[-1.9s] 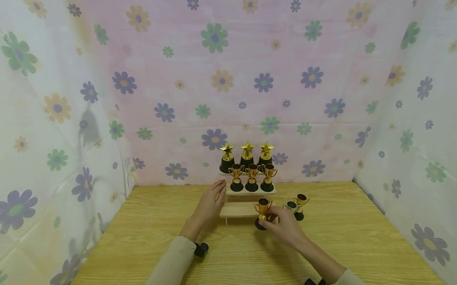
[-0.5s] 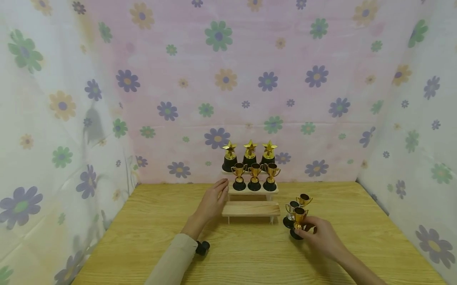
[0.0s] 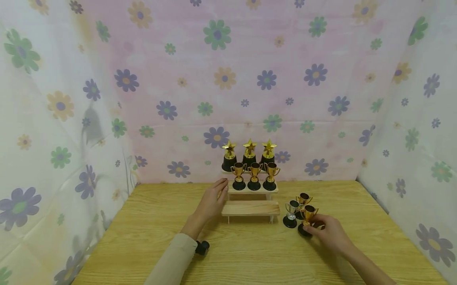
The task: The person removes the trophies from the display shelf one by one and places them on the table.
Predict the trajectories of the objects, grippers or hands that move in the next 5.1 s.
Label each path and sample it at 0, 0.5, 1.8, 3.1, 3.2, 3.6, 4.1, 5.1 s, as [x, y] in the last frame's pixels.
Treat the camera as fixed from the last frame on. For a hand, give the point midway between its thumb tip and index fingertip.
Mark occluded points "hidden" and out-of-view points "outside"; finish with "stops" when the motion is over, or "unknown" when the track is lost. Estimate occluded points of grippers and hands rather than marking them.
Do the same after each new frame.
small gold cup trophy: [308, 221] [311, 219] [315, 217] stops
right hand: [300, 226] [303, 224] [310, 221] [295, 223] [292, 221] [282, 211] [275, 192] [269, 180]

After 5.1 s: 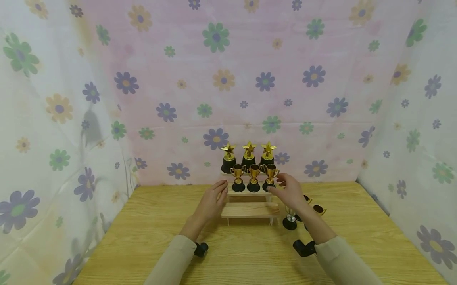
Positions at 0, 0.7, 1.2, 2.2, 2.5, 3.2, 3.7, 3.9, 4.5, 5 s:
small bronze cup trophy: [270, 178] [270, 178] [270, 178] [275, 179] [276, 180] [279, 185] [277, 192] [276, 194] [270, 201] [266, 205]
right hand: [268, 181] [264, 183] [263, 182] [267, 183] [268, 185] [271, 191] [270, 198] [269, 201] [263, 207] [259, 211]

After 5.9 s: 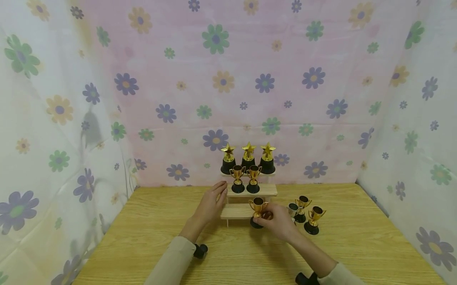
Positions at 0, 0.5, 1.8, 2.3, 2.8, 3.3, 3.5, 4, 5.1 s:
small bronze cup trophy: [258, 213] [252, 215] [237, 224] [232, 226] [229, 229] [227, 228] [226, 229] [224, 233] [225, 233]
right hand: [250, 218] [244, 220] [229, 228] [225, 231] [223, 234] [220, 234] [219, 235] [218, 238] [228, 232]

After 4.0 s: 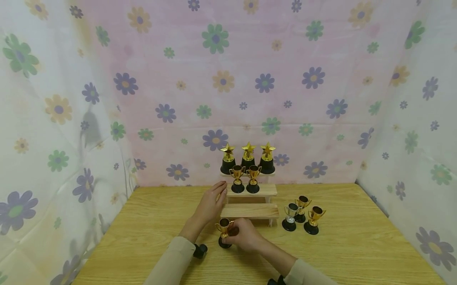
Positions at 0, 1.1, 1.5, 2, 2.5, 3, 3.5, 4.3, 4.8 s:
right hand: [218, 238] [228, 232] [235, 228] [244, 214] [250, 200] [251, 187] [248, 183] stops

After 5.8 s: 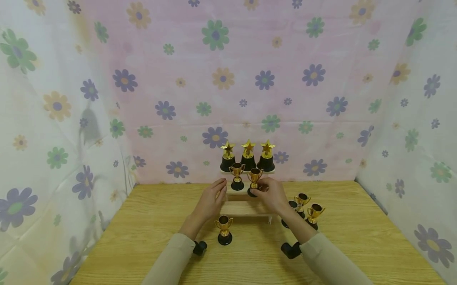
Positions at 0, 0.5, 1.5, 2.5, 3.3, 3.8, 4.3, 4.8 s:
small bronze cup trophy: [254, 182] [254, 187] [251, 199] [248, 214] [237, 231] [228, 242] [223, 245] [222, 247]
right hand: [247, 188] [247, 193] [244, 206] [241, 221] [230, 237] [222, 248] [217, 252] [217, 254]

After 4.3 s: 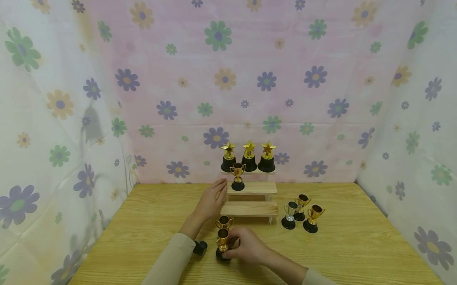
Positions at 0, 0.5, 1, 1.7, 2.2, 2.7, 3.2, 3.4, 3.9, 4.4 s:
right hand: [218, 252] [217, 253] [218, 253] [231, 238] [243, 223] [249, 205] [247, 194] [245, 191] [240, 185] [235, 181]

